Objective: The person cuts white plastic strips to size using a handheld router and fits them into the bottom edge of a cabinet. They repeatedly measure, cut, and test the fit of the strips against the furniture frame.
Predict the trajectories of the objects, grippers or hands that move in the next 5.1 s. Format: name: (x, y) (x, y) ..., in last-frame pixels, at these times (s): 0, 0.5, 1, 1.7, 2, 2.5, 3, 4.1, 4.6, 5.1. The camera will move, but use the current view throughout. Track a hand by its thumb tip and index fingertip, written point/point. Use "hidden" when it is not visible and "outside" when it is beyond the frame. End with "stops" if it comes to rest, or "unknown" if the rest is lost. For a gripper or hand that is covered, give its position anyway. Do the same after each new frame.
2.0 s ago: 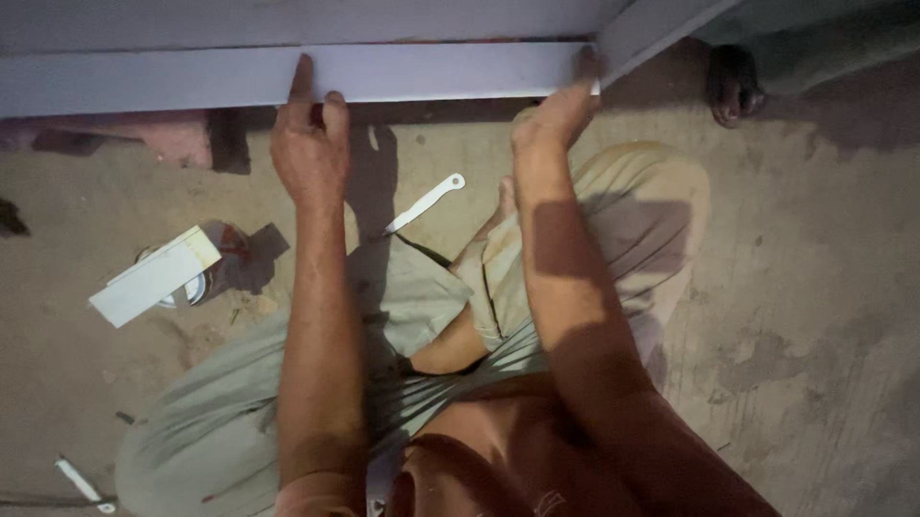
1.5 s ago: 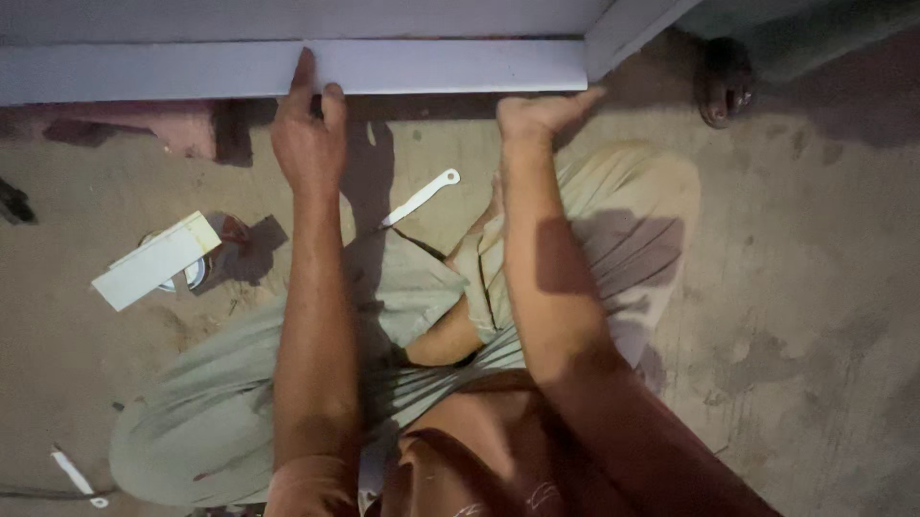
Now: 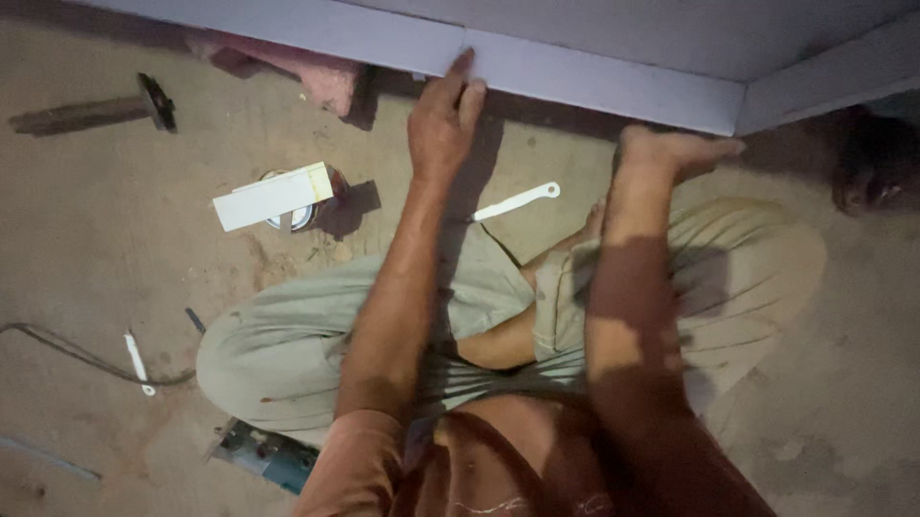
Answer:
white plastic strip: (604, 83) (587, 79) (602, 78) (401, 383) outside (266, 468) (330, 438) (250, 493) (272, 513) (308, 506)
teal handheld router: (267, 457) (267, 457) (267, 457) (267, 457) (267, 457) (267, 457) (267, 457) (194, 399) (65, 489) (100, 437)
left hand: (485, 79)/(469, 43) (492, 79)/(477, 49) (487, 78)/(471, 47) (387, 425)/(338, 346) outside (260, 476)/(240, 465) (281, 428)/(293, 410) (211, 508)/(216, 459) outside/(244, 468) (264, 513)/(261, 451)
right hand: (747, 152)/(716, 122) (718, 115)/(696, 117) (731, 106)/(705, 123) (401, 381)/(427, 331) outside (279, 456)/(230, 435) (339, 404)/(327, 372) (218, 454)/(217, 409) (103, 460)/(94, 407) (152, 434)/(133, 378)

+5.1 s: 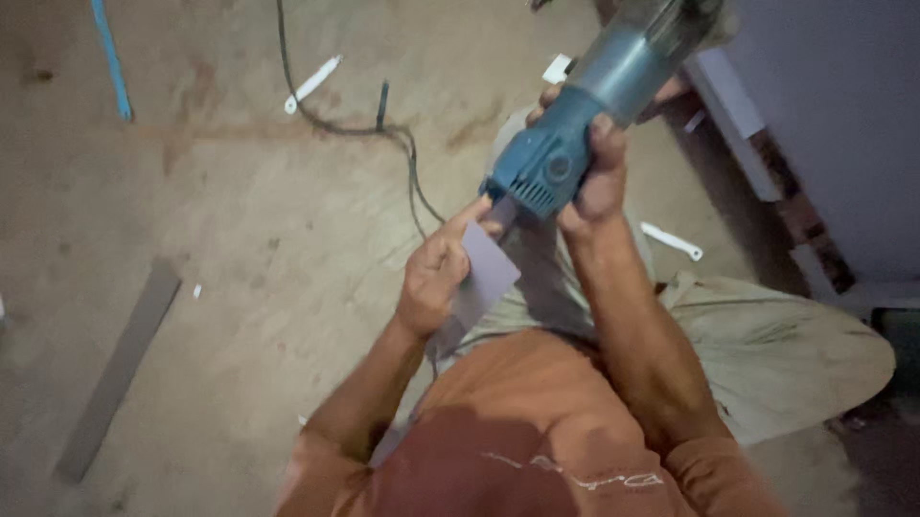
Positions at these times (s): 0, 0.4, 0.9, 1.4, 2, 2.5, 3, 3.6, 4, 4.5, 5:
white plastic strip: (474, 287) (434, 180) (544, 179) (540, 187) (553, 185) (556, 183) (558, 180) (557, 175) (557, 173) (559, 171) (560, 165)
teal handheld router: (601, 98) (621, 173) (600, 250) (594, 250) (591, 251) (589, 251) (586, 251) (584, 253) (581, 253) stops
left hand: (459, 258)/(478, 224) (410, 160)/(417, 159) (562, 149)/(531, 164) (564, 157)/(534, 162) (573, 159)/(543, 162) (576, 157)/(546, 158) (578, 154)/(549, 157) (579, 151)/(550, 154) (578, 149)/(551, 152) (581, 148)/(545, 159) (580, 144)/(552, 150)
right hand: (604, 127)/(551, 98) (600, 219)/(571, 169) (573, 300)/(567, 226) (562, 297)/(552, 233) (562, 300)/(552, 235) (558, 300)/(550, 237) (553, 299)/(550, 235) (554, 300)/(547, 239) (552, 300)/(545, 243) (553, 301)/(550, 234) (549, 299)/(549, 233)

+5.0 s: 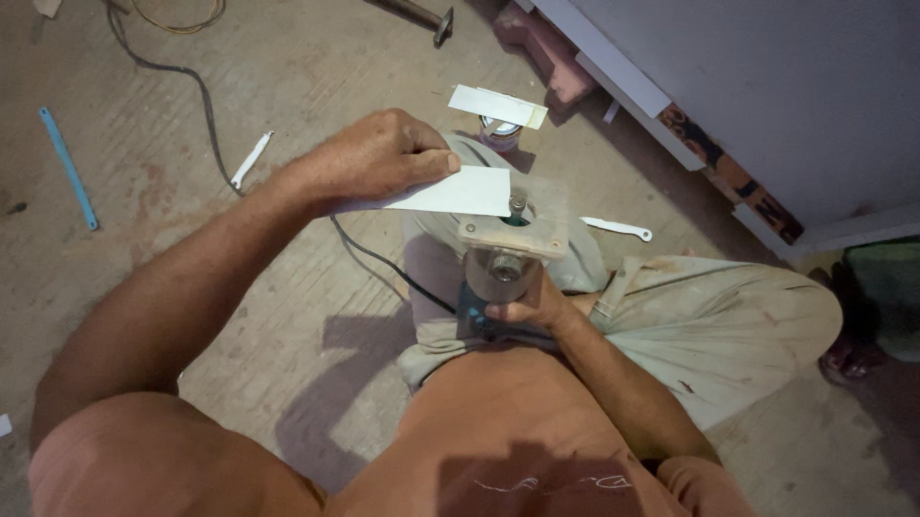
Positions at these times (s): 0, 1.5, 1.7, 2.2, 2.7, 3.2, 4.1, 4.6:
white plastic strip: (411, 192) (370, 235) (359, 274) (333, 333) (326, 375) stops
teal handheld router: (500, 261) (523, 207) (499, 191) (365, 203) (372, 215) (373, 214) (383, 208) (375, 221)
left hand: (454, 163)/(439, 174) (393, 225)/(382, 210) (379, 259)/(369, 254) (326, 292)/(316, 285) (386, 319)/(350, 289) (379, 307)/(349, 276) (389, 300)/(364, 274) (401, 277)/(363, 256)
right hand: (491, 313)/(481, 248) (504, 269)/(481, 216) (472, 254)/(456, 200) (357, 243)/(347, 222) (358, 225)/(352, 237) (360, 225)/(360, 235) (366, 224)/(367, 226) (363, 245)/(367, 235)

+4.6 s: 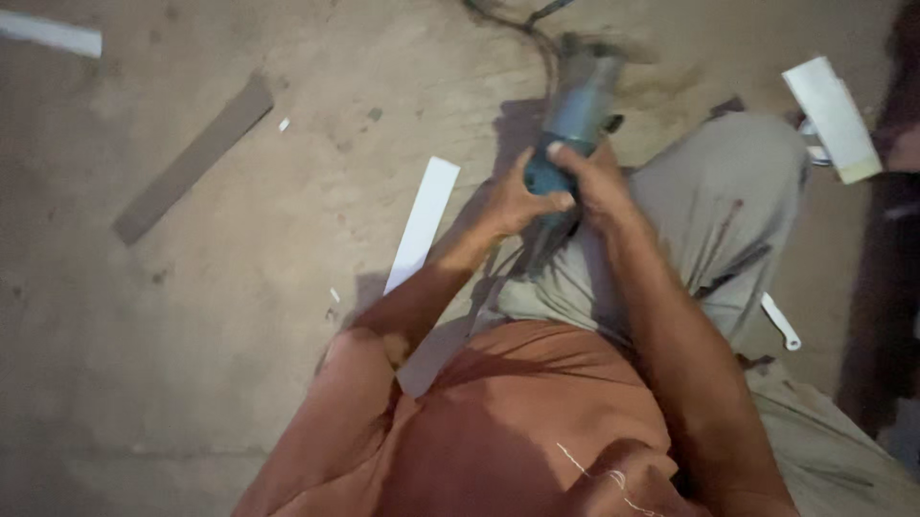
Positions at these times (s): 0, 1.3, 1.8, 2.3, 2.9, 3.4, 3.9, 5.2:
white plastic strip: (421, 227) (421, 259) outside (915, 408) outside outside outside outside
teal handheld router: (572, 122) (395, 70) stops
left hand: (562, 206)/(536, 149) (428, 267)/(409, 230) (748, 343)/(838, 326) (863, 352)/(901, 362) (891, 316)/outside (907, 333)/outside (904, 335)/outside (915, 290)/outside
right hand: (557, 148)/(560, 134) (590, 293)/(588, 224) (805, 391)/(820, 366) (886, 427)/(883, 416) (900, 416)/(890, 400) (914, 431)/(873, 403) outside/(878, 445) (902, 469)/(879, 448)

